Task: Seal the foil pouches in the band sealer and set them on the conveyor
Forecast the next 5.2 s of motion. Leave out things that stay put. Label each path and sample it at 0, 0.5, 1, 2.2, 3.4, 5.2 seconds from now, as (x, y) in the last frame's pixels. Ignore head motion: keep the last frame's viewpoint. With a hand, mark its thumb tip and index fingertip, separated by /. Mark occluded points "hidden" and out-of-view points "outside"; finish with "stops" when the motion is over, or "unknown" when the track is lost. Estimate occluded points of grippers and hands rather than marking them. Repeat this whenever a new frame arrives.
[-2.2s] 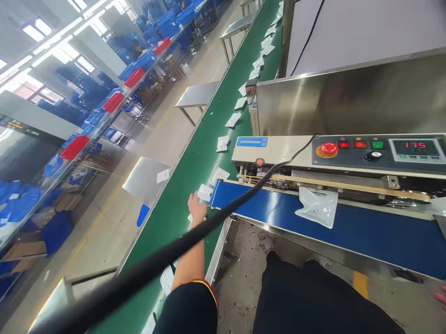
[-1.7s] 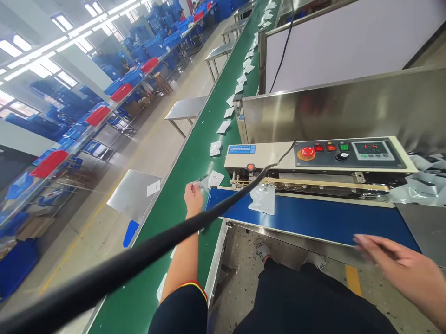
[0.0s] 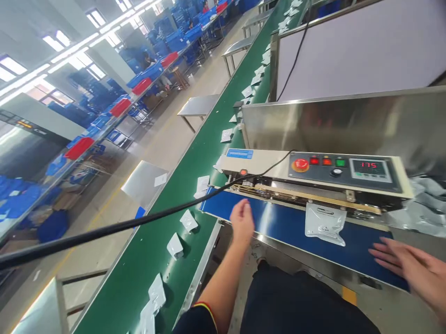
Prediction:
white foil pouch: (189, 221) (207, 188) (208, 187) (364, 229) (247, 200) hidden
white foil pouch: (175, 246) (175, 246) (175, 246) (175, 246) (210, 188) (304, 219)
left hand: (246, 204)/(246, 202) (206, 190)/(210, 187) (206, 189)/(206, 187) (344, 215)/(346, 227) (205, 191)/(202, 196) (200, 180)/(200, 177)

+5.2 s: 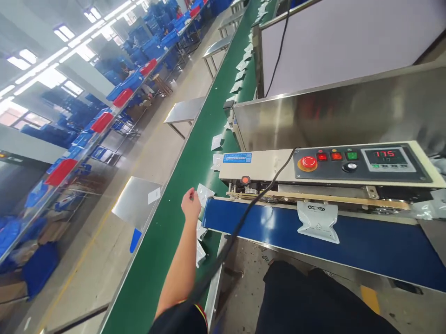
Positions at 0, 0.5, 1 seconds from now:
left hand: (197, 193)/(197, 189) (215, 184)/(214, 185) (194, 190)/(196, 189)

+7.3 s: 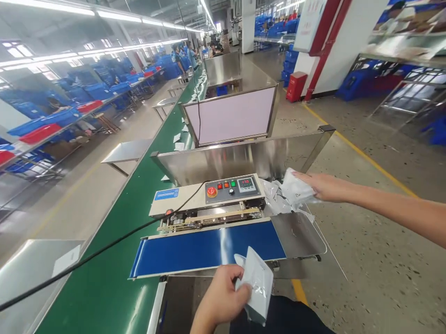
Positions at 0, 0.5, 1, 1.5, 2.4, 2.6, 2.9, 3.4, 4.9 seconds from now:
bunch of white foil pouches: (236, 232) (279, 187) stops
white foil pouch: (256, 283) (273, 248) (305, 246) (319, 241) (293, 242) (295, 246) (295, 232) (282, 229) (142, 244)
left hand: (247, 289)/(243, 293) (267, 270)/(264, 267) (293, 251)/(289, 254) (309, 241)/(301, 246) (280, 222)/(284, 238) (279, 221)/(287, 237) (286, 229)/(285, 231) (268, 224)/(271, 229) outside

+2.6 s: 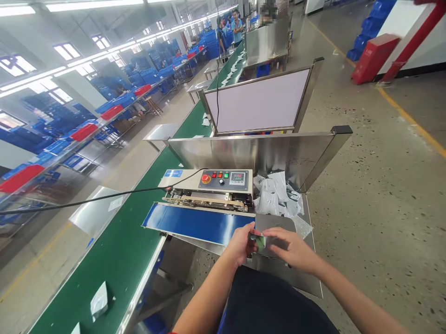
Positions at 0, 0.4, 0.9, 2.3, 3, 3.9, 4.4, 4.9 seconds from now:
white foil pouch: (259, 243) (267, 232) (263, 227) (152, 205) stops
white foil pouch: (100, 301) (100, 301) (100, 301) (116, 261) (199, 240) (251, 224) (164, 194) (164, 194)
white foil pouch: (76, 329) (76, 329) (76, 329) (76, 329) (76, 329) (76, 329) (76, 329) (118, 249)
left hand: (253, 218)/(258, 234) (258, 227)/(259, 229) (251, 219)/(253, 224) (120, 268)/(122, 269) (195, 230)/(203, 238) (237, 213)/(239, 219) (151, 250)/(153, 245) (126, 255)/(129, 258)
right hand: (271, 243)/(263, 237) (270, 229)/(266, 233) (267, 219)/(270, 222) (188, 258)/(195, 258) (205, 238)/(209, 240) (248, 219)/(251, 220) unknown

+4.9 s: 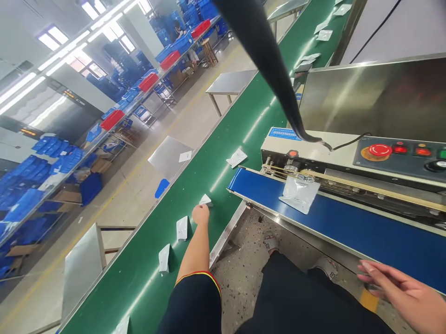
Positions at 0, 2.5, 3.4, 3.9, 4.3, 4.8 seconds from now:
white foil pouch: (205, 200) (240, 162) stops
white foil pouch: (182, 228) (200, 199) outside outside outside (234, 161)
left hand: (203, 205)/(207, 209) (201, 206)/(199, 205) outside outside (415, 214)/(414, 222) (237, 198)/(233, 196)

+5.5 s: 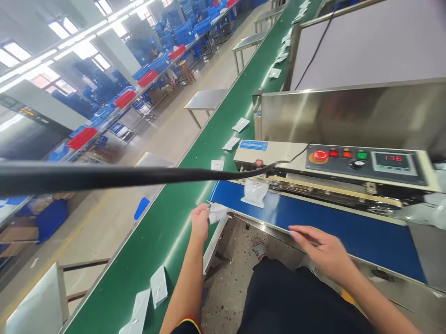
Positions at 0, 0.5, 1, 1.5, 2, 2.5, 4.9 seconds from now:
white foil pouch: (217, 213) (368, 233) (398, 234) (328, 209) stops
white foil pouch: (159, 286) (159, 286) (159, 286) (159, 286) (173, 254) (188, 233) (271, 198)
white foil pouch: (141, 308) (141, 308) (141, 308) (141, 308) (141, 308) (141, 308) (192, 220)
left hand: (210, 210)/(209, 214) (389, 236)/(378, 242) (408, 217)/(391, 231) (320, 206)/(316, 205) (179, 259)/(171, 262) (189, 235)/(190, 242) (186, 222)/(188, 227)
right hand: (293, 234)/(289, 231) (408, 239)/(389, 239) outside (392, 220)/(392, 225) unknown

